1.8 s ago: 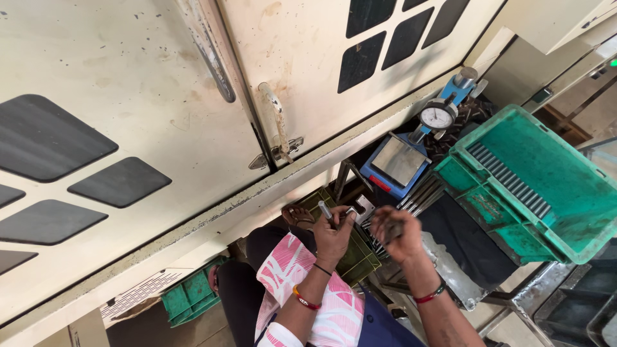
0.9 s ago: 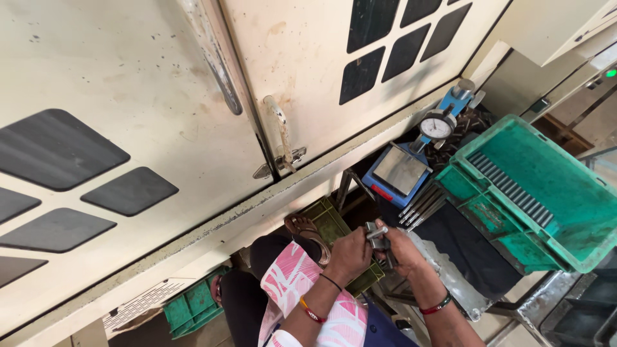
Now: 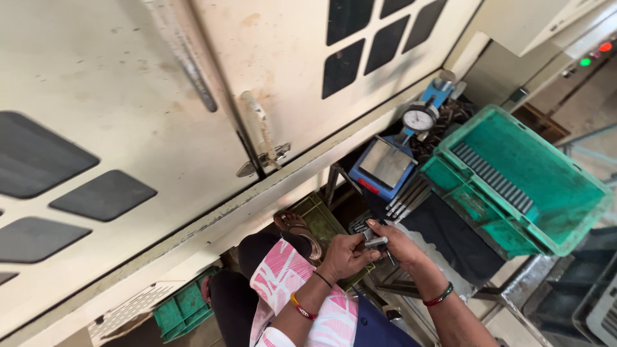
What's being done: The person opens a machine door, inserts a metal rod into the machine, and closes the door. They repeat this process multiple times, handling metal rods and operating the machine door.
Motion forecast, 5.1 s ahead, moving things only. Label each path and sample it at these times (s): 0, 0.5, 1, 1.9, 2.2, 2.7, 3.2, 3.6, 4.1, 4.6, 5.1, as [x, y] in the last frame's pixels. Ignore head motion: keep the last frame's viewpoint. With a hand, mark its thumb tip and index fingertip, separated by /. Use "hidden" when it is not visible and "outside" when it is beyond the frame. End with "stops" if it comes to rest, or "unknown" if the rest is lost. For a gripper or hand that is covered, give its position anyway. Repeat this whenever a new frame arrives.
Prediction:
short machined metal rod: [375, 242] [376, 261] [361, 220] [404, 158] [397, 158] [396, 157] [399, 151] stops
pair of U-shaped metal snap gauges: [374, 238] [428, 231] [447, 239] stops
left hand: [378, 255]/[368, 250] [382, 251]/[361, 260] [365, 235]/[357, 229] [349, 211]/[345, 207] [242, 107]/[158, 105] [216, 53]/[192, 63] [219, 50]/[195, 63] [220, 50]/[195, 63] [221, 51]/[195, 66] [221, 52]/[197, 66] [223, 53]/[200, 68]
right hand: [373, 221]/[370, 243] [426, 219]/[432, 235] [366, 228]/[356, 219] [393, 164]/[396, 158] [386, 167]/[392, 158] [381, 173]/[388, 164] [383, 166]/[390, 159] [384, 162]/[391, 154] stops

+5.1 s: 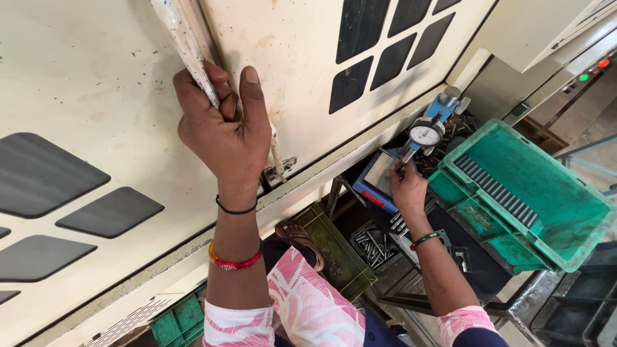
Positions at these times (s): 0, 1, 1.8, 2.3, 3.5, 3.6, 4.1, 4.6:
short machined metal rod: [406, 158] [556, 207] hidden hidden hidden hidden hidden hidden
long steel rod: hidden [436, 218] [436, 218] [436, 218] [425, 228] [421, 225] [359, 222] [224, 170]
left hand: [246, 70]/[224, 84] [258, 75]/[234, 85] [264, 82]/[224, 88] [252, 76]/[220, 85] [252, 81]/[222, 84] [250, 85]/[218, 87] [244, 96]/[174, 64] [243, 33]/[206, 5]
right hand: [391, 171]/[399, 164] [536, 216]/[567, 212] [525, 228]/[538, 222] [512, 191]/[518, 188] [419, 216]/[420, 230] [426, 216]/[425, 230] [366, 198]/[341, 183] [245, 166]/[233, 160]

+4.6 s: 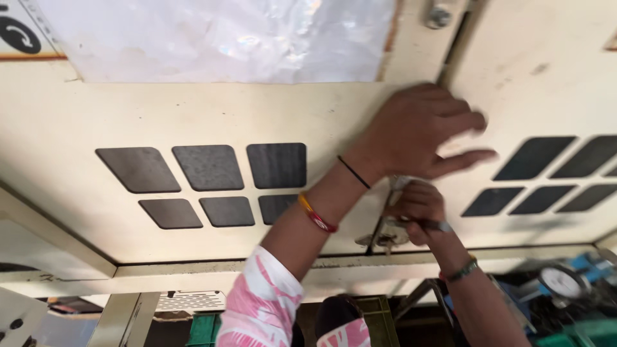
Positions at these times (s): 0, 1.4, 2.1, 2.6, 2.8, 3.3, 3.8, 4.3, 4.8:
long steel rod: [427, 224] [419, 209] [424, 217] stops
left hand: [498, 148]/[479, 122] [495, 129]/[478, 130] [503, 126]/[479, 131] [505, 124]/[483, 129] [504, 123]/[478, 131] stops
right hand: [407, 223]/[387, 212] [455, 223]/[414, 213] [452, 228]/[414, 214] [452, 225]/[415, 214] stops

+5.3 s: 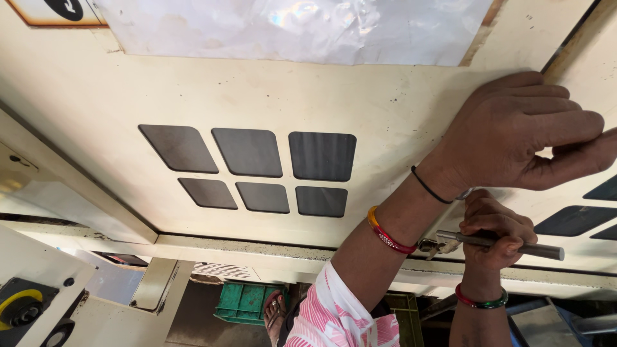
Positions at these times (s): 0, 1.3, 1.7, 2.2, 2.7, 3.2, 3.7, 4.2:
left hand: outside/[579, 150] outside/[576, 152] outside/[577, 151] outside/[570, 151] outside/[568, 150] outside/[564, 149] outside/[574, 150] outside/[575, 149]

